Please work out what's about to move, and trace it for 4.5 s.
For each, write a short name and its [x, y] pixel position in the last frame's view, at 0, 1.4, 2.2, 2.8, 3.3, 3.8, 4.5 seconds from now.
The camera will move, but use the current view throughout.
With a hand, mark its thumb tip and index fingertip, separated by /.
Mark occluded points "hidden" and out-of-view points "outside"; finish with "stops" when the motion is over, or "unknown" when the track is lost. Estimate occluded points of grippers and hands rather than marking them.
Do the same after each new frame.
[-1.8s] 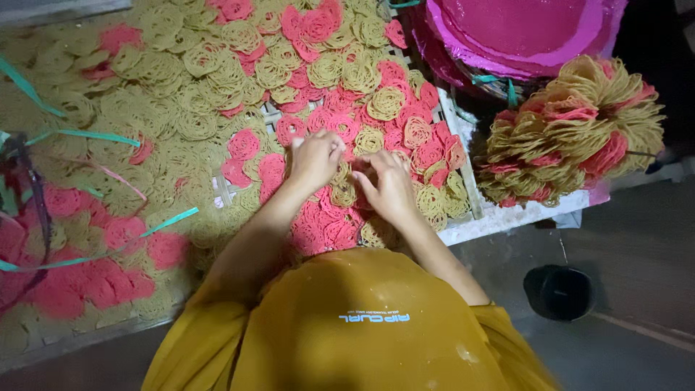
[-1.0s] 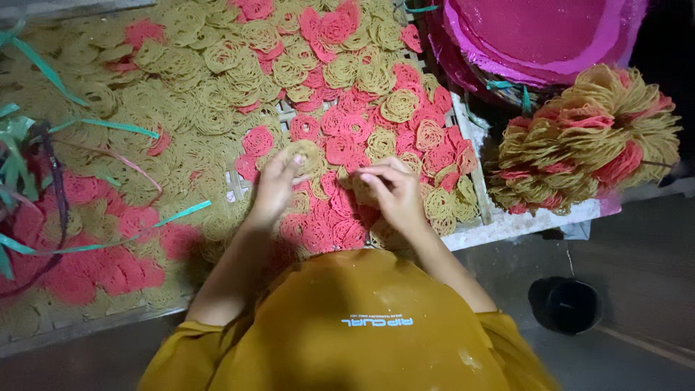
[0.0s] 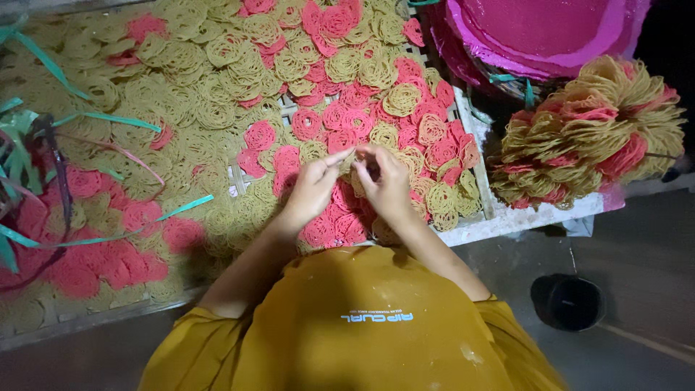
dark string threaded with crackers: [367, 185] [363, 181] [363, 180] [380, 171] [381, 168] [368, 170] [372, 163]
yellow noodle cracker: [313, 151] [328, 144] [358, 161] hidden hidden hidden hidden
yellow noodle cracker: [384, 136] [384, 136] [384, 136] [384, 136] [378, 124] [362, 112] hidden
left hand: [340, 166]/[352, 147] [318, 141]/[322, 127] [347, 155]/[354, 145] [332, 132]/[337, 116] [377, 129]/[376, 109] [345, 119]/[349, 100] [373, 134]/[383, 129]
right hand: [355, 164]/[361, 151] [353, 159]/[355, 155] [366, 160]/[368, 154] [405, 149]/[398, 150] [405, 146]/[401, 146] [368, 132]/[364, 139] [379, 142]/[374, 134]

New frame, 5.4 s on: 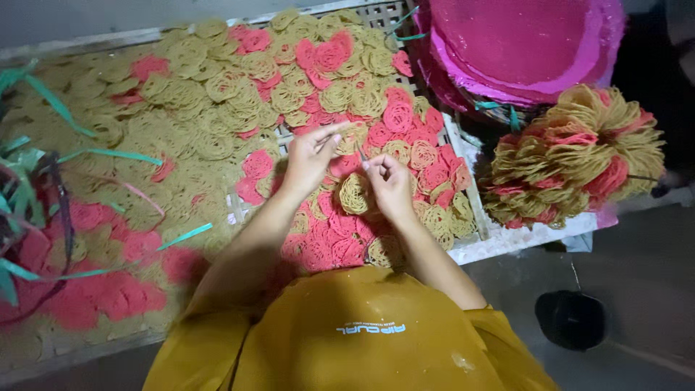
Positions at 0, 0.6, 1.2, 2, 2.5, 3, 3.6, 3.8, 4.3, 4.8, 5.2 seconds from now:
dark string threaded with crackers: [357, 194] [346, 194] [352, 194] [341, 195] [340, 193] [344, 191] [335, 200] [332, 202] stops
yellow noodle cracker: [351, 138] [348, 181] hidden hidden hidden hidden hidden hidden hidden hidden hidden
yellow noodle cracker: hidden hidden hidden [345, 150] [337, 186] hidden hidden hidden hidden hidden hidden
pink noodle cracker: hidden hidden hidden hidden hidden hidden [302, 149] [298, 151] [286, 150] [303, 157] [306, 161]
left hand: [340, 136]/[348, 120] [343, 171]/[349, 163] [391, 157]/[412, 125] [335, 161]/[349, 143] [338, 168]/[347, 165] [335, 171]/[332, 141] [295, 148]/[297, 131] [292, 147]/[295, 131] [287, 160]/[286, 147] [296, 156]/[296, 137] [298, 161]/[298, 144]
right hand: [364, 160]/[364, 167] [361, 170]/[358, 161] [369, 177]/[365, 173] [346, 164]/[343, 167] [350, 171]/[347, 164] [371, 173]/[366, 173] [329, 173]/[329, 172] stops

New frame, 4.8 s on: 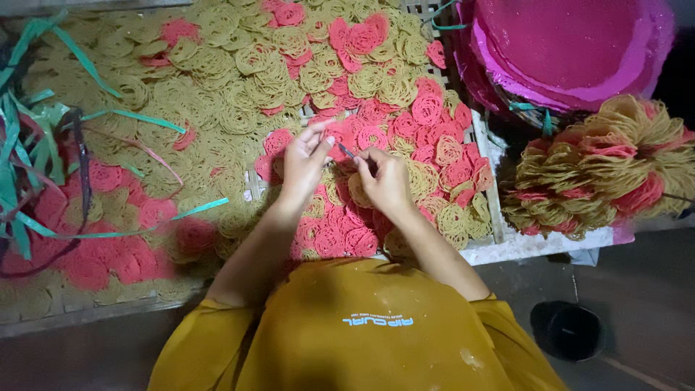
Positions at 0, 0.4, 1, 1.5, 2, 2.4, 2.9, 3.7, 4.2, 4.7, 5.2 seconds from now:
dark string threaded with crackers: [362, 189] [362, 191] [361, 190] [363, 192] [362, 192] [365, 180] [362, 183] [350, 199] [377, 191] [384, 208] [440, 246]
pink noodle cracker: [339, 139] [341, 144] [343, 141] [350, 149] [362, 160] [363, 177] [362, 184] hidden hidden hidden hidden
pink noodle cracker: hidden hidden hidden hidden hidden hidden [319, 135] [339, 176] [334, 183] [340, 202] [445, 235]
left hand: [332, 137]/[334, 118] [333, 142]/[335, 126] [336, 143]/[338, 126] [344, 153]/[347, 136] [356, 157]/[362, 150] [363, 145]/[377, 129] [315, 135]/[314, 124] [335, 169]/[342, 160] [301, 176]/[304, 170] [318, 195]/[321, 189] [492, 218]/[494, 209]
right hand: [357, 158]/[360, 159] [361, 160]/[362, 160] [360, 161]/[361, 160] [362, 158]/[364, 160] [372, 162]/[373, 158] [377, 166]/[371, 164] [365, 166]/[362, 165] [350, 173]/[348, 168] [441, 217]/[440, 209] [411, 233]/[416, 236] [457, 212]/[454, 213]

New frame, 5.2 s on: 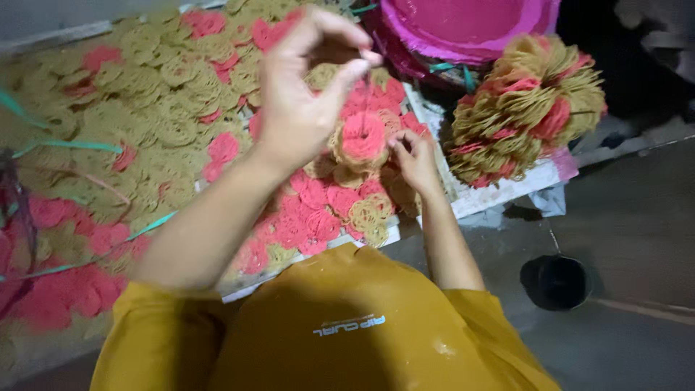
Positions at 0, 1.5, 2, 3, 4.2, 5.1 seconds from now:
dark string threaded with crackers: [362, 147] [304, 113] [314, 114] [313, 107] [316, 108] [310, 115]
yellow noodle cracker: hidden [265, 115] [265, 115] [254, 126] [270, 133] hidden
left hand: [362, 66]/[354, 49] [231, 151]/[227, 132] [278, 121]/[261, 107] [242, 130]/[247, 117] [264, 121]/[266, 104] [233, 149]/[235, 141]
right hand: [385, 132]/[383, 135] [290, 129]/[284, 126] [294, 133]/[291, 132] [265, 134]/[267, 130] [288, 121]/[282, 124] [254, 148]/[256, 144]

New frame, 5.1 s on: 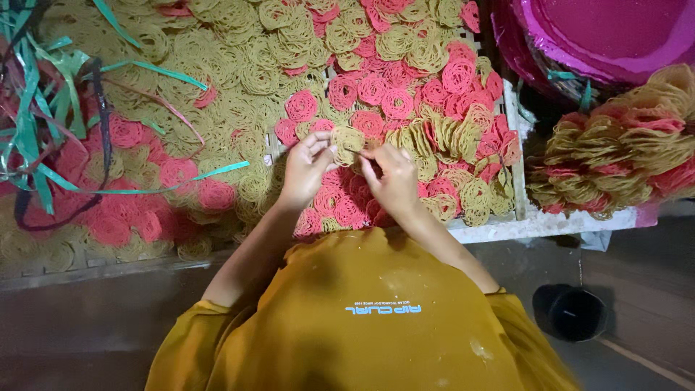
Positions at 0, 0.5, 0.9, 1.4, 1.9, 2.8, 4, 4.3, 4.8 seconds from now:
dark string threaded with crackers: [434, 141] [436, 137] [426, 139] [429, 136] [428, 139] [423, 124] [411, 145] stops
yellow noodle cracker: hidden hidden hidden [315, 118] [341, 132] [351, 140] hidden hidden hidden
yellow noodle cracker: hidden hidden hidden hidden hidden hidden [291, 159] [308, 138] [340, 144]
left hand: [334, 148]/[336, 138] [363, 155]/[369, 148] [264, 87]/[258, 47] [300, 115]/[313, 103] [330, 136]/[338, 122] [287, 54]/outside [283, 154]/[287, 146] [296, 139]/[299, 130] [329, 151]/[334, 141]
right hand: [364, 159]/[368, 156] [373, 155]/[369, 143] [374, 155]/[365, 151] [354, 138]/[354, 132] [349, 140]/[353, 137] [374, 130]/[365, 130] [339, 159]/[336, 155] [336, 155]/[339, 154] [341, 153]/[345, 153]

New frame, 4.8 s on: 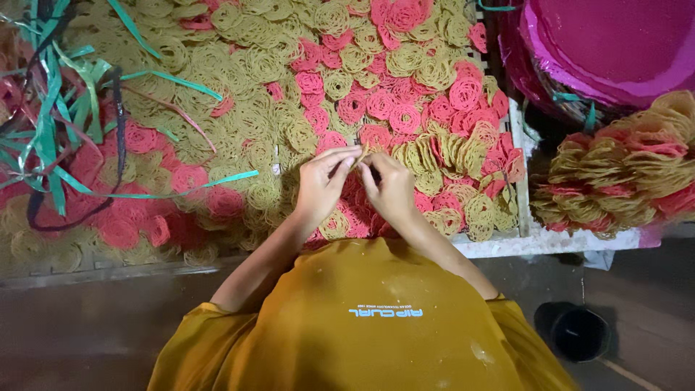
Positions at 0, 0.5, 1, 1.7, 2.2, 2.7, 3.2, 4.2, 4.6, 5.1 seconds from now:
yellow noodle cracker: hidden hidden hidden [336, 143] [350, 150] [358, 173] hidden hidden hidden hidden
yellow noodle cracker: hidden hidden hidden hidden hidden hidden [307, 168] [347, 162] [357, 163] [362, 173]
left hand: [352, 162]/[358, 153] [361, 155]/[368, 148] [370, 147]/[373, 142] [328, 148]/[320, 130] [342, 154]/[348, 143] [357, 154]/[364, 136] [308, 166]/[314, 157] [335, 161]/[342, 161] [351, 159]/[357, 149] [331, 145]/[323, 119]
right hand: [363, 165]/[367, 165] [374, 162]/[375, 159] [380, 159]/[372, 155] [360, 158]/[363, 155] [357, 161]/[362, 158] [365, 163]/[364, 159] [353, 170]/[351, 164] [353, 166]/[356, 163] [361, 165]/[363, 162] [379, 163]/[371, 161]

